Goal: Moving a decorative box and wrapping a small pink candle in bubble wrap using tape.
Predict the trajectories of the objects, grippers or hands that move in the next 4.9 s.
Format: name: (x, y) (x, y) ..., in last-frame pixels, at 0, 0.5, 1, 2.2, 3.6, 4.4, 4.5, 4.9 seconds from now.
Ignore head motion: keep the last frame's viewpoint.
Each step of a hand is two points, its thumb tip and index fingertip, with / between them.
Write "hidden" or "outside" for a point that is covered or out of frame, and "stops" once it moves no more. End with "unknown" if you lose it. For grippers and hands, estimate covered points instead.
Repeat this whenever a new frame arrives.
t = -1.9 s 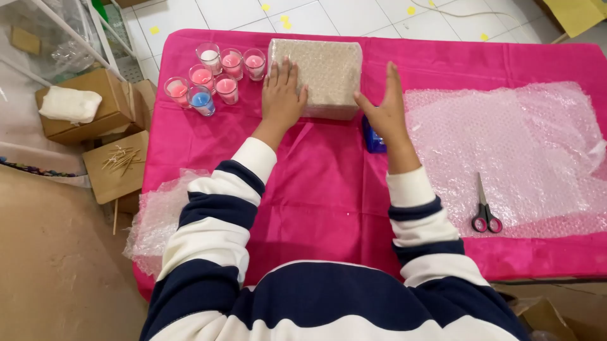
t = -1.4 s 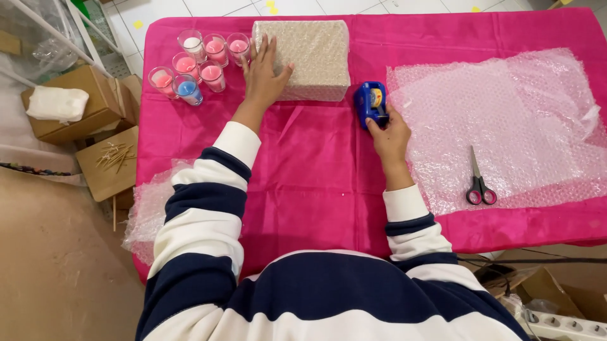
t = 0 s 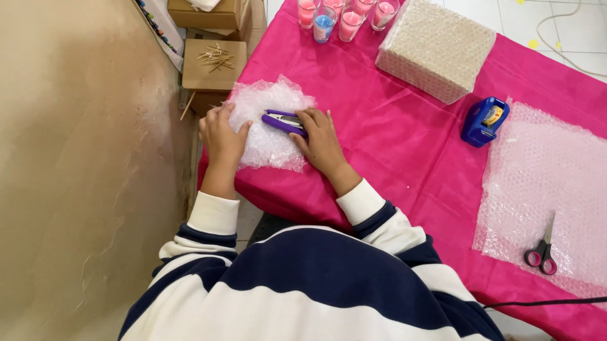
purple stapler: (285, 122) (319, 109) (329, 100) (317, 114) stops
small bubble wrap square: hidden (263, 122) (251, 113) (220, 104) (393, 134) (395, 133) (397, 129) (401, 134)
left hand: (249, 124)/(232, 107) (224, 104)/(218, 103) (225, 93)/(219, 95) (205, 99)/(218, 87) (387, 113)/(378, 110) (376, 112)/(373, 93) stops
right hand: (290, 134)/(296, 111) (330, 115)/(334, 103) (328, 116)/(349, 102) (315, 129)/(324, 107) (414, 132)/(416, 133) (422, 139)/(426, 138) (424, 142)/(429, 138) (425, 149)/(433, 140)

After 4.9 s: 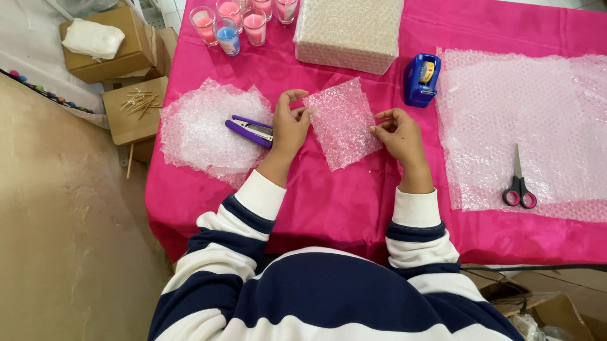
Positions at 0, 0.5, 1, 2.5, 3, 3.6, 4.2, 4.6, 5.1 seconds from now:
pink candle in labeled glass: (254, 27) (254, 27) (254, 27) hidden hidden (297, 68) (359, 111) (362, 121) (367, 115)
left hand: (308, 110)/(301, 92) (314, 116)/(305, 95) (331, 154)/(333, 120) unknown
right hand: (372, 129)/(376, 118) (344, 149)/(348, 119) (345, 152)/(354, 117) (347, 144)/(355, 114) (345, 147)/(351, 115) (344, 133)/(357, 103) (352, 124)/(367, 106) (354, 136)/(367, 110) (359, 126)/(370, 107)

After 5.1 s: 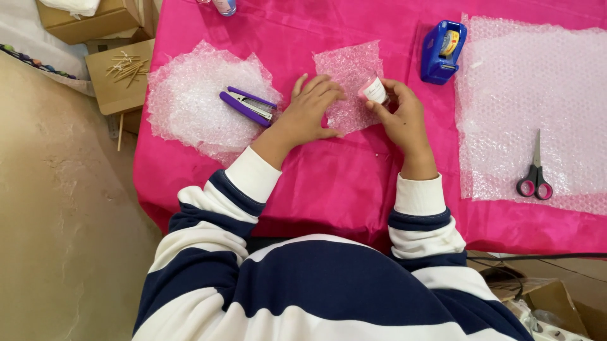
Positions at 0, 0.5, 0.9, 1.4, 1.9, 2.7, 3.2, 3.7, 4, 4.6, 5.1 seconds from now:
pink candle in labeled glass: (375, 91) (376, 91) (374, 92) (374, 92) (372, 93) (346, 120) (346, 120) (348, 121) stops
left hand: (342, 141)/(343, 100) (337, 105)/(320, 80) (336, 99)/(331, 87) (334, 98)/(330, 92) (336, 98)/(324, 62) (316, 109)/(335, 96) (333, 104)/(334, 100) (332, 100)/(331, 99) (335, 102)/(333, 99) (346, 110)/(338, 104) (346, 110)/(341, 99)
right hand: (365, 105)/(379, 83) (366, 102)/(380, 82) (364, 104)/(379, 83) (365, 104)/(379, 82) (367, 107)/(377, 83) (343, 137)/(346, 106) (343, 138)/(348, 107) (346, 139)/(351, 110) (347, 139)/(353, 108) (345, 150)/(351, 133) (340, 139)/(341, 134)

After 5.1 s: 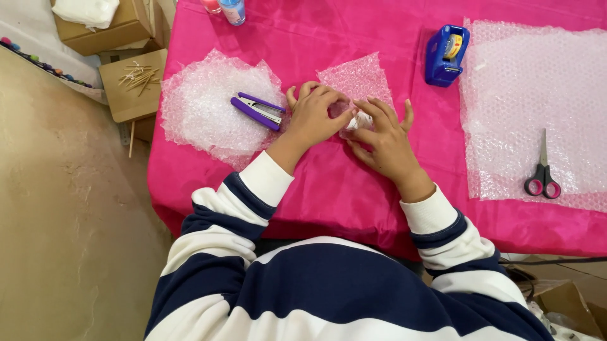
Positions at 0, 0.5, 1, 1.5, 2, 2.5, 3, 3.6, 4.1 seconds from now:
pink candle in labeled glass: (357, 118) (353, 119) (354, 120) (355, 119) (355, 117) (352, 115) (350, 112) (352, 111) (355, 105)
left hand: (354, 112)/(348, 102) (358, 141)/(358, 107) (351, 137)/(357, 109) (353, 135)/(357, 109) (353, 130)/(355, 105) (350, 124)/(350, 100) (350, 124)/(348, 100) (352, 121)/(349, 99) (353, 119)/(348, 93)
right hand: (348, 141)/(349, 136) (353, 132)/(358, 132) (367, 119)/(374, 114) (376, 104)/(393, 90) (374, 100)/(384, 96) (370, 108)/(379, 103) (354, 127)/(376, 104) (354, 131)/(376, 88) (353, 126)/(367, 91)

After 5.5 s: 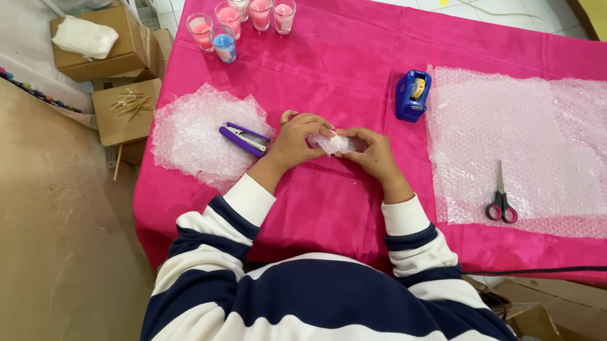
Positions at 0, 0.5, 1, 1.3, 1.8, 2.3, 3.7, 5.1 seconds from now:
small bubble wrap square: (335, 143) (334, 141) (334, 140) (336, 140) (335, 136) (334, 137) (332, 131) (330, 131)
pink candle in labeled glass: (335, 143) (334, 140) (334, 139) (336, 138) (336, 134) (335, 135) (331, 131) (329, 130)
left hand: (329, 152)/(330, 137) (327, 150)/(330, 136) (327, 150)/(331, 139) (326, 149)/(331, 140) (328, 148)/(334, 135) (331, 146)/(336, 133) (327, 141)/(334, 132) (335, 129)/(327, 120)
right hand: (338, 155)/(340, 134) (335, 151)/(337, 134) (334, 150)/(338, 134) (335, 150)/(339, 134) (342, 145)/(341, 131) (345, 140)/(343, 129) (338, 144)/(339, 132) (341, 139)/(342, 129)

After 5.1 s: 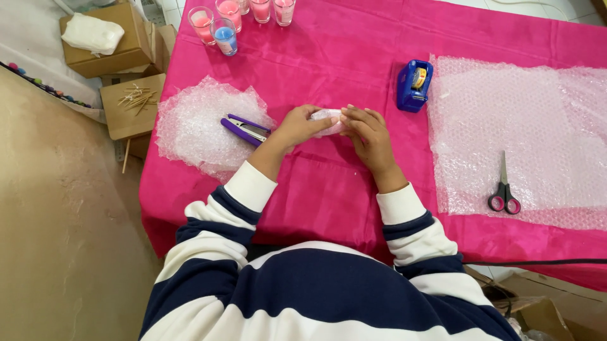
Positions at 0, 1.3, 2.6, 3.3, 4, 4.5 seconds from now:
small bubble wrap square: (328, 121) (333, 119) (336, 117) (335, 107) stops
pink candle in labeled glass: (327, 120) (327, 119) (330, 118) (330, 108) stops
left hand: (333, 120)/(326, 111) (327, 123)/(319, 112) (328, 124)/(319, 113) (324, 115)/(317, 104) (332, 117)/(318, 98) (333, 122)/(320, 98)
right hand: (339, 130)/(340, 119) (423, 87)/(424, 91) (417, 100)/(418, 105) (401, 95)/(400, 96) (345, 116)/(363, 100) (342, 118)/(360, 104)

